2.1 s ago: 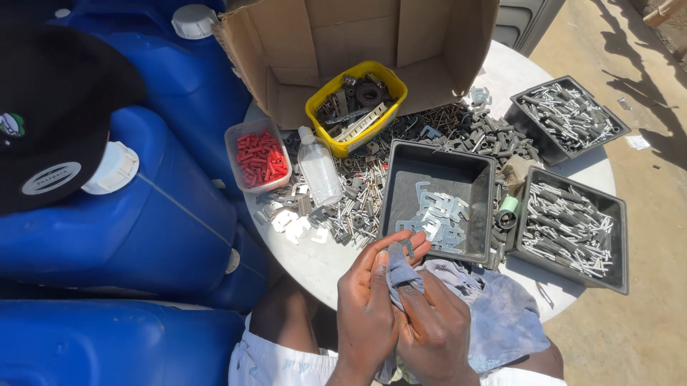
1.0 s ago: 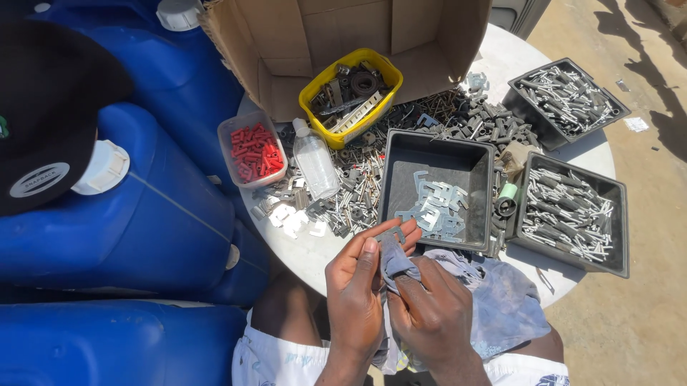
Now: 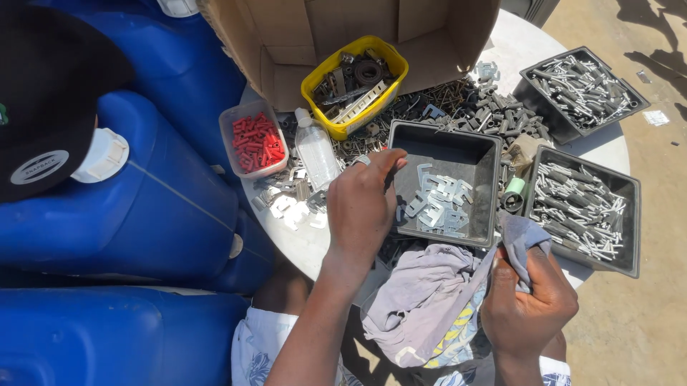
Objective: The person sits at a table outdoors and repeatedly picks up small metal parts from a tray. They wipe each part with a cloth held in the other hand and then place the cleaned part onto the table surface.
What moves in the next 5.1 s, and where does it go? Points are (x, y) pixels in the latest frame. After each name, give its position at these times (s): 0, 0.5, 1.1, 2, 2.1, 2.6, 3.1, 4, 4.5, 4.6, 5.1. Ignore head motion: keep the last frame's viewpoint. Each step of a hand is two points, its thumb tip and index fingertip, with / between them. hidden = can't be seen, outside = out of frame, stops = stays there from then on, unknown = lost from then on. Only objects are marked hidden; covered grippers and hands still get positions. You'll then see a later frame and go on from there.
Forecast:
blue-grey cloth: (451, 289) (424, 289) (425, 290) (459, 267) (457, 265) (451, 266) (451, 267) (457, 264) (452, 262) (451, 261) (450, 271)
notched flat metal plate: hidden hidden (308, 203) (411, 223) (408, 223) (398, 228) (400, 228) (402, 232) (397, 223) (395, 224) (385, 227)
left hand: (390, 171)/(401, 155) (317, 219)/(304, 210) (318, 207)/(298, 194) (400, 241)/(423, 225) (396, 242)/(419, 226) (387, 243)/(408, 231) (390, 241)/(411, 231) (391, 249)/(404, 229) (387, 244)/(407, 225) (389, 246)/(411, 226) (377, 231)/(395, 229)
right hand: (509, 255)/(515, 292) (467, 267)/(472, 298) (464, 268)/(478, 300) (430, 270)/(416, 255) (421, 269)/(408, 246) (430, 278)/(408, 254) (422, 273)/(397, 251) (413, 259)/(416, 273) (411, 268)/(398, 264) (418, 267)/(406, 266) (402, 280)/(402, 301)

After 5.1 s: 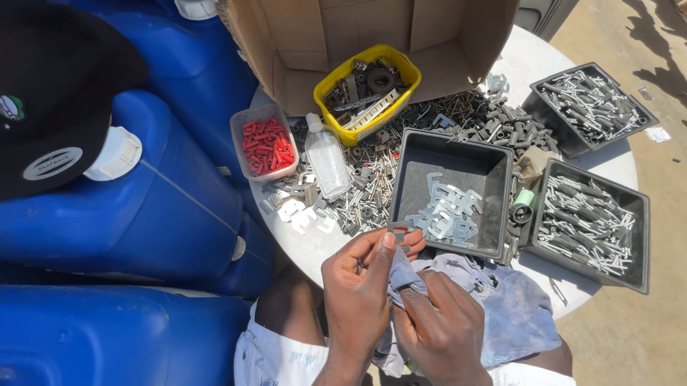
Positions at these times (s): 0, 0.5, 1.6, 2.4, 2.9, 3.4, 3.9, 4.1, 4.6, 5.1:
blue-grey cloth: (462, 279) (460, 279) (475, 279) (464, 275) (490, 279) (493, 277) (489, 276) (479, 280) (470, 283) (468, 283)
notched flat metal plate: (398, 232) (390, 229) (431, 236) (416, 236) (415, 244) (416, 242) (417, 247) (411, 244) (417, 243) (404, 239)
left hand: (391, 236)/(408, 235) (383, 235)/(399, 236) (415, 244)/(439, 231) (398, 248)/(421, 232) (406, 252)/(423, 233) (407, 253)/(422, 234) (413, 257)/(428, 238) (399, 251)/(418, 235) (393, 246)/(426, 232) (391, 238)/(412, 229)
right hand: (413, 286)/(412, 307) (419, 287)/(396, 259) (426, 278)/(418, 267) (422, 283)/(403, 264) (441, 278)/(431, 286) (442, 267)/(428, 270) (433, 265)/(426, 267) (437, 275)/(426, 258) (419, 290)/(413, 304) (411, 287)/(409, 310)

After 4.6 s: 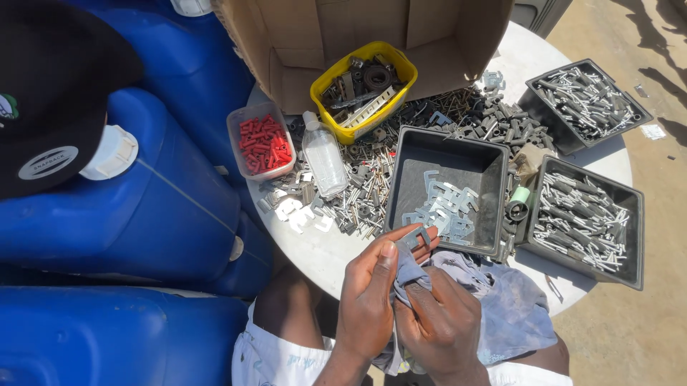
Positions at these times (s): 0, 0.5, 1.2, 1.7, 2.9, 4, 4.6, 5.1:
blue-grey cloth: (467, 279) (466, 279) (443, 294) (455, 301) (442, 303) (485, 275) (490, 270) (496, 272)
notched flat metal plate: (414, 240) (401, 236) (379, 222) hidden hidden hidden hidden hidden
notched flat metal plate: hidden hidden hidden hidden (319, 200) (438, 221) (431, 228) (426, 234)
left hand: (391, 243)/(423, 229) (388, 235)/(409, 226) (359, 221)/(376, 215) (362, 165)/(363, 152) (316, 199)/(313, 206) (420, 239)/(439, 226) (418, 244)/(429, 223) (420, 248)/(430, 226)
right hand: (417, 287)/(411, 300) (408, 284)/(407, 306) (471, 284)/(457, 278) (506, 271)/(506, 297) (491, 267)/(499, 302) (438, 267)/(425, 261) (438, 256)/(423, 255) (442, 258)/(429, 253)

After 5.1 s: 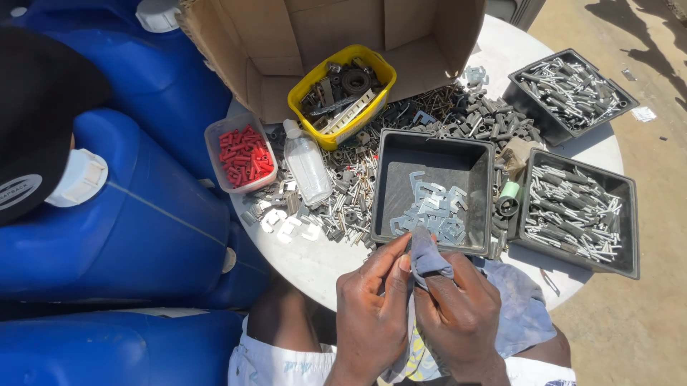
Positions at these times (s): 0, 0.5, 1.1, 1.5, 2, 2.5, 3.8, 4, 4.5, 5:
blue-grey cloth: (485, 277) (487, 283) (474, 278) (476, 283) (474, 278) (476, 277) (466, 284) (467, 282) (465, 283) (457, 283)
notched flat metal plate: (409, 242) (410, 246) (402, 240) (402, 244) hidden hidden (397, 236) (406, 234) (393, 239) (383, 239)
left hand: (403, 259)/(413, 234) (399, 260)/(409, 237) (396, 254)/(407, 230) (394, 257)/(403, 233) (401, 260)/(416, 234) (403, 258)/(423, 234) (381, 249)/(398, 238) (388, 252)/(411, 237) (381, 246)/(396, 237) (371, 246)/(380, 237)
right hand: (429, 264)/(416, 260) (434, 269)/(418, 269) (424, 278)/(414, 284) (427, 270)/(414, 276) (422, 277)/(414, 283) (425, 273)/(410, 277) (412, 289)/(391, 269) (412, 286)/(398, 280) (419, 294)/(402, 292) (407, 295)/(408, 315)

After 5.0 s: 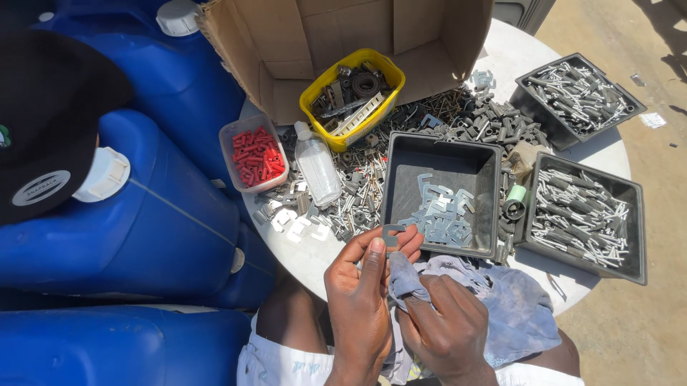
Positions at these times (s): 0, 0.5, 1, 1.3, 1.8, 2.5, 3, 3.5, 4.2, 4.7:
blue-grey cloth: (464, 279) (475, 277) (496, 281) (477, 269) (478, 280) (469, 278) stops
notched flat metal plate: (392, 235) (406, 240) (430, 245) (440, 258) (418, 241) (420, 239) (423, 239) (416, 241) (400, 240) (416, 243)
left hand: (380, 242)/(388, 234) (401, 248)/(409, 222) (415, 252)/(433, 228) (426, 255)/(435, 252) (404, 256)/(415, 236) (398, 251)/(417, 229) (402, 254)/(418, 233) (397, 253)/(414, 232) (384, 241)/(396, 231) (397, 251)/(408, 238)
right hand: (415, 290)/(416, 309) (432, 290)/(422, 292) (449, 270)/(446, 277) (454, 262)/(454, 258) (431, 281)/(418, 281) (417, 290)/(414, 293) (426, 279)/(411, 267) (421, 290)/(420, 302) (431, 298)/(402, 273) (423, 285)/(407, 261)

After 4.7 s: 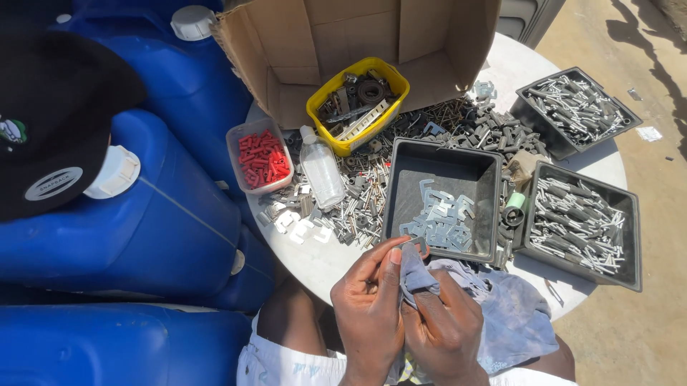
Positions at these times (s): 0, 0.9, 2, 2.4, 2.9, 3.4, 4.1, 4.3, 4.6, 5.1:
blue-grey cloth: (466, 281) (468, 284) (468, 283) (470, 282) (460, 285) (467, 282) (467, 282) (468, 281) (447, 292) (471, 307)
notched flat metal plate: (416, 247) (401, 248) (424, 254) (425, 248) (399, 244) (404, 244) (394, 248) (400, 244) (393, 240) hidden
left hand: (398, 254)/(409, 242) (386, 253)/(395, 240) (399, 260)/(410, 249) (400, 256)/(416, 246) (382, 244)/(395, 236) (390, 250)/(402, 239) (380, 250)/(391, 239) (386, 251)/(397, 237) (376, 237)/(389, 230) (444, 203)/(439, 208)
right hand: (422, 288)/(407, 264) (427, 291)/(411, 261) (417, 293)/(416, 288) (424, 294)/(411, 264) (412, 304)/(407, 314) (418, 293)/(400, 271) (422, 287)/(412, 298) (420, 286)/(407, 261) (439, 304)/(432, 294) (516, 287)/(506, 301)

